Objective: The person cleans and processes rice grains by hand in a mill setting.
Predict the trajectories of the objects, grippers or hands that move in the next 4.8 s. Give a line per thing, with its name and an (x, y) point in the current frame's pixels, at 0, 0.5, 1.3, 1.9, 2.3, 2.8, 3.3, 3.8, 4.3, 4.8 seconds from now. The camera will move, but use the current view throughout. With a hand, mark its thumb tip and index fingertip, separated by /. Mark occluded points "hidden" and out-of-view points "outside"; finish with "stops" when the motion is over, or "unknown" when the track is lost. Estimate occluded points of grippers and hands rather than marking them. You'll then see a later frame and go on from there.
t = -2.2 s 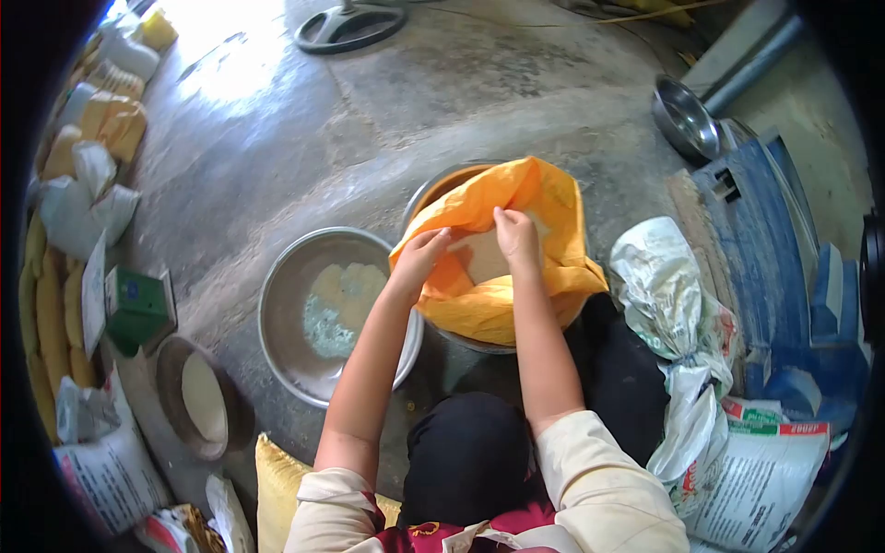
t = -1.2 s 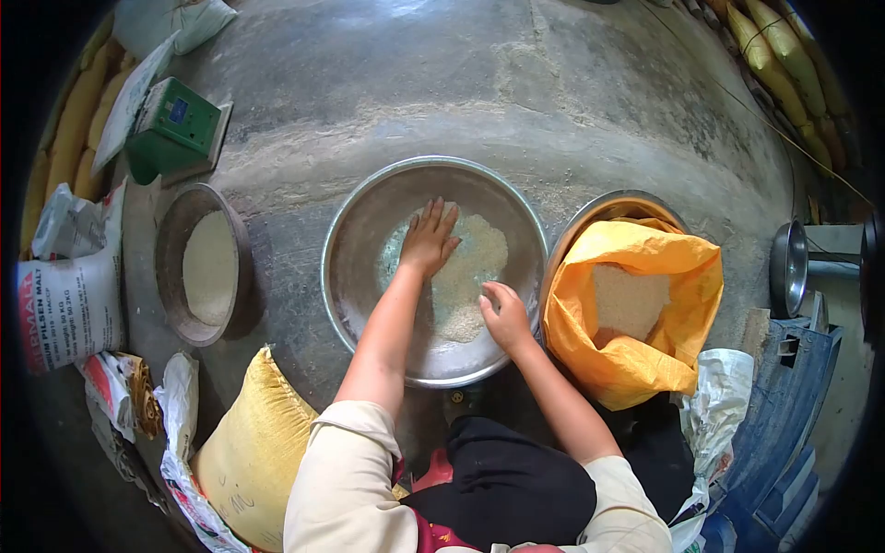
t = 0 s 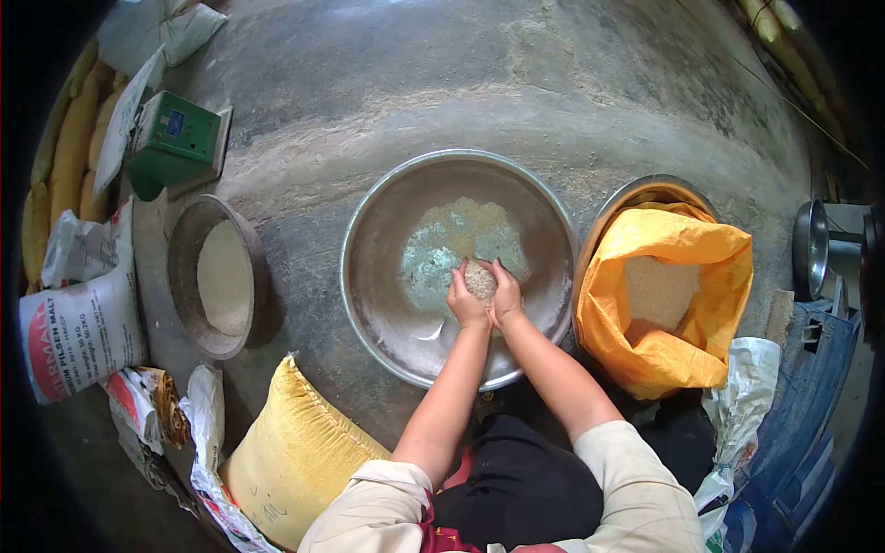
pale rice grains: (478, 279) (492, 297) (688, 303) (688, 303) (688, 303) (688, 303) (491, 302) (488, 302) (484, 296) (520, 303)
left hand: (452, 270)/(467, 259) (456, 287)/(480, 275) (714, 277)/(709, 277) (682, 353)/(667, 333) (580, 311)/(586, 293) (470, 309)/(473, 320) (465, 287)/(446, 272) (459, 285)/(451, 269) (470, 292)/(468, 276) (500, 284)/(497, 257)
right hand: (495, 261)/(477, 263) (524, 270)/(499, 276) (737, 288)/(718, 292) (692, 333)/(694, 323) (669, 318)/(664, 300) (510, 287)/(515, 275) (509, 280)/(524, 284) (506, 262)/(516, 260) (488, 276)/(471, 273) (532, 269)/(506, 256)

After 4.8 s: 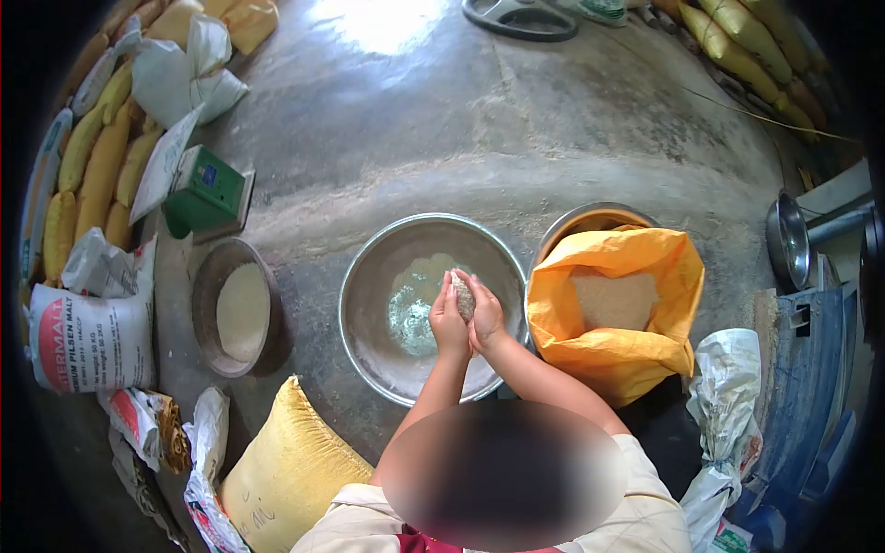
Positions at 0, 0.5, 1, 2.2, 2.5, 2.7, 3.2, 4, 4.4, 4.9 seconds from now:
pale rice grains: (463, 297) (665, 292) (640, 317) (449, 307) (458, 320) (455, 323) (462, 325) (456, 338) (488, 316) (621, 312)
left hand: (452, 289)/(451, 273) (656, 276)/(650, 245) (628, 290)/(623, 289) (429, 283)/(420, 263) (456, 325)/(459, 306) (427, 311)/(421, 292) (445, 322)/(430, 308) (432, 328)/(447, 322) (463, 301)/(479, 291) (628, 290)/(613, 279)
right hand: (476, 278)/(457, 271) (679, 264)/(658, 246) (651, 279)/(643, 284) (467, 314)/(472, 325) (476, 303)/(473, 315) (484, 296)/(479, 307) (472, 290)/(473, 296) (471, 315)/(455, 322) (515, 283)/(494, 295) (645, 271)/(622, 278)

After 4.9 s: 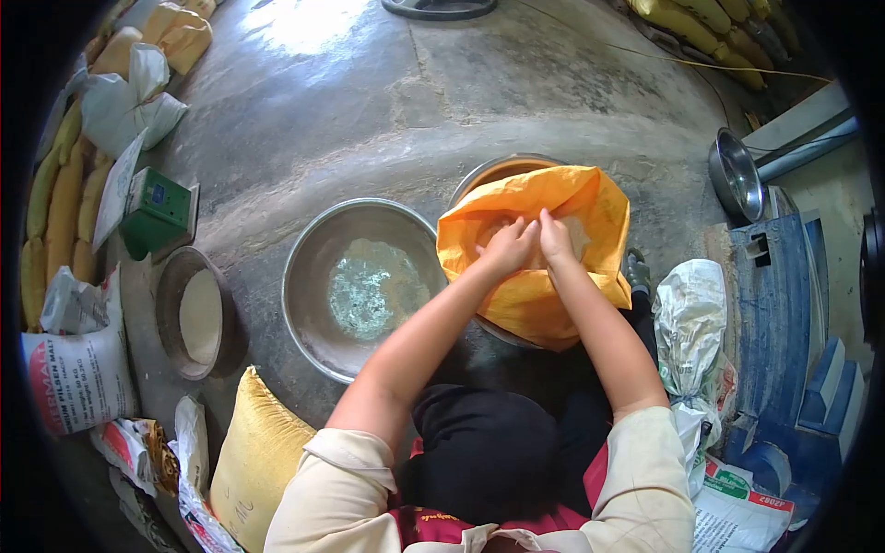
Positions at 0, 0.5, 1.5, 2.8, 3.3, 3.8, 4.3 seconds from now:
pale rice grains: (534, 249) (503, 249) (383, 289) (387, 307) (374, 300) (477, 246) (523, 246)
left hand: (534, 225)/(521, 219) (408, 278)/(406, 261) (357, 271)/(346, 250) (377, 297)/(378, 289) (347, 298)/(364, 281) (439, 226)/(468, 209) (509, 217)/(511, 225)
right hand: (554, 206)/(533, 218) (516, 213)/(513, 212) (390, 280)/(390, 272) (377, 295)/(380, 287) (389, 278)/(372, 285) (510, 228)/(478, 212) (530, 231)/(537, 230)

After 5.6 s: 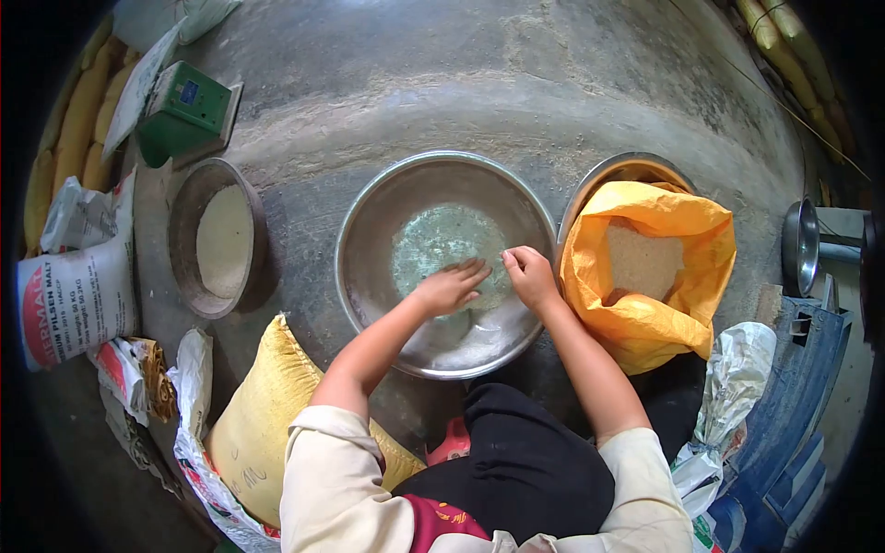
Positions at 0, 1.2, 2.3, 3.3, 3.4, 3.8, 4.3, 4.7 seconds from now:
pale rice grains: (488, 282) (470, 286) (482, 291) (469, 284) (468, 285) (475, 285) (476, 291) (481, 301)
left hand: (477, 294)/(486, 265) (442, 276)/(465, 257) (435, 273)/(444, 282) (452, 269)/(456, 252) (451, 274)/(459, 253) (453, 287)/(444, 264) (460, 287)/(467, 277) (457, 292)/(465, 275)
right hand: (507, 256)/(507, 256) (499, 265)/(469, 259) (630, 265)/(614, 262) (494, 294)/(492, 300) (487, 295)/(478, 295) (501, 255)/(494, 258) (495, 275)/(476, 274) (497, 279)/(480, 275)

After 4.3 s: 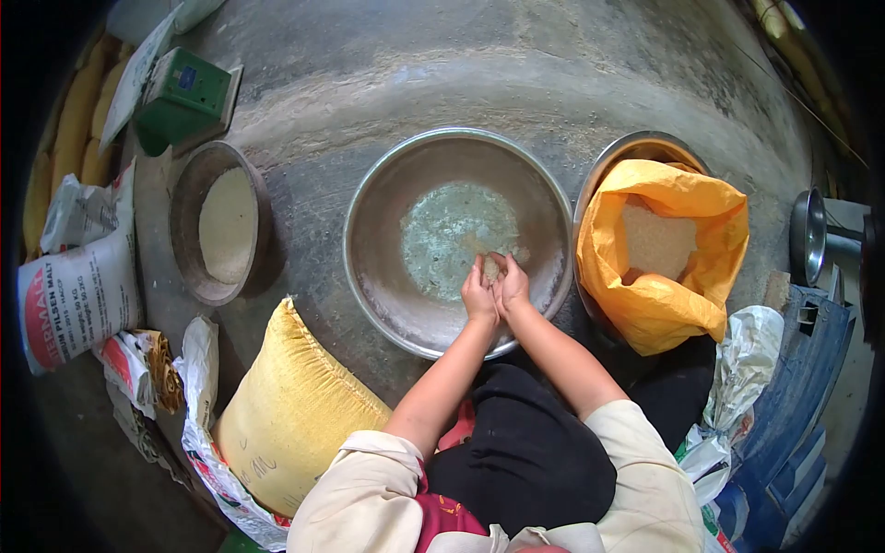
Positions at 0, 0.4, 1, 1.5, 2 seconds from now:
pale rice grains: (491, 270) (499, 279) (733, 307) (744, 344) (744, 344)
left hand: (473, 265)/(480, 255) (473, 271)/(480, 253) (705, 262)/(701, 248) (701, 243)/(691, 230) (750, 287)/(735, 288)
right hand: (509, 253)/(489, 253) (513, 256)/(496, 252) (720, 242)/(704, 240) (722, 250)/(708, 249) (743, 250)/(715, 244)

